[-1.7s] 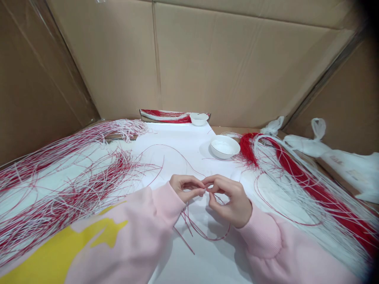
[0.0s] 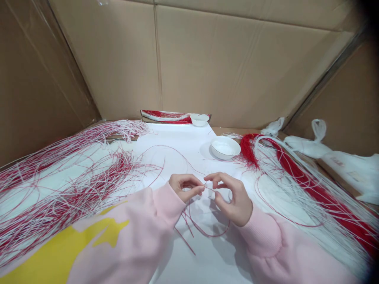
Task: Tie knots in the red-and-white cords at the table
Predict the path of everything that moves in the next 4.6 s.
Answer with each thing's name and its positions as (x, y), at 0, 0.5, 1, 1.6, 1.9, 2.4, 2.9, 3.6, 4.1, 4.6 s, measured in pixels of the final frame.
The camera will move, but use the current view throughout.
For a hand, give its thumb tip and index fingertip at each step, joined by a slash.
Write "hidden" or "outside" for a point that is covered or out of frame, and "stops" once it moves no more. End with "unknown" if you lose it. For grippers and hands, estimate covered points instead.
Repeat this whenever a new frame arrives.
red-and-white cord: (207, 187) (205, 215) (209, 207) (207, 207) (206, 209) (200, 190) (199, 191) (201, 187) (200, 186) (204, 185)
left hand: (206, 189)/(203, 189) (206, 193)/(210, 190) (200, 196)/(202, 185) (199, 196)/(199, 177) (196, 196)/(199, 180) (202, 197)/(196, 188) (201, 193)/(197, 188) (195, 188)/(195, 190) (194, 192)/(191, 193) (203, 198)/(203, 200)
right hand: (217, 194)/(214, 191) (224, 171)/(224, 173) (215, 183)/(212, 184) (212, 190)/(211, 193) (211, 185)/(210, 187) (205, 187)/(207, 192) (205, 183)/(207, 190) (207, 183)/(209, 187) (206, 184)/(208, 188) (210, 182)/(210, 186)

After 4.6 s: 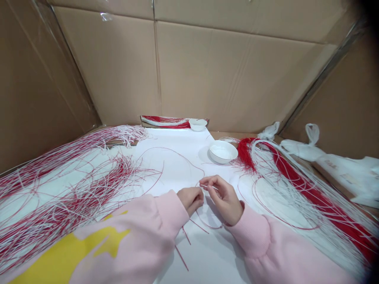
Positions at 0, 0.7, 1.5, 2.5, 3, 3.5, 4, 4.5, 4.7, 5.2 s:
red-and-white cord: (203, 189) (206, 192) (205, 192) (205, 191) (203, 189) (203, 190) (202, 191) (206, 209) (206, 210) (205, 213)
left hand: (202, 202)/(202, 204) (204, 191)/(202, 189) (205, 196)/(203, 191) (206, 194)/(202, 191) (204, 190)/(200, 189) (204, 191)/(203, 191) (202, 191)/(200, 191) (200, 199)/(204, 191) stops
right hand: (208, 186)/(208, 190) (210, 196)/(212, 199) (209, 198)/(211, 199) (208, 197)/(210, 199) (208, 193)/(208, 196) (206, 193)/(205, 194) (207, 196)/(205, 195) (224, 180)/(224, 180) (220, 185)/(219, 186) (218, 191)/(215, 192)

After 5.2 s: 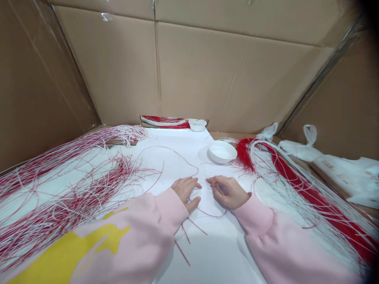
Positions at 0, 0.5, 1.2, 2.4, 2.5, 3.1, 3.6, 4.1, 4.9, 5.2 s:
red-and-white cord: (204, 212) (201, 200) (198, 218) (204, 192) stops
left hand: (197, 200)/(200, 189) (201, 202)/(193, 195) (195, 197)/(194, 196) (205, 191)/(204, 193) (205, 192)/(204, 193) (204, 193)/(200, 191) (205, 195)/(201, 191) stops
right hand: (218, 191)/(214, 191) (210, 203)/(207, 206) (211, 191)/(211, 193) (212, 198)/(215, 199) (212, 198)/(215, 200) (213, 197)/(215, 200) stops

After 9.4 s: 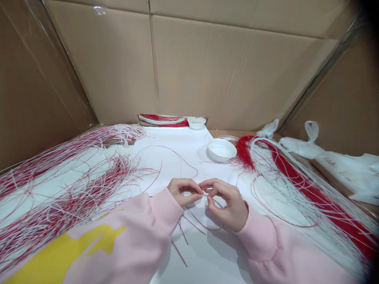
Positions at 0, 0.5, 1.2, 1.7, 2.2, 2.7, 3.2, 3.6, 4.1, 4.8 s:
red-and-white cord: (205, 193) (205, 193) (205, 193) (205, 193) (204, 193) (202, 194) (202, 192) (201, 210) stops
right hand: (210, 199)/(214, 204) (210, 200)/(214, 205) (210, 201)/(214, 206) (210, 199)/(214, 203) (209, 198)/(213, 202) (206, 198)/(204, 197) (208, 197)/(205, 197) (219, 184)/(220, 185) (215, 190)/(210, 191) (215, 190)/(211, 189)

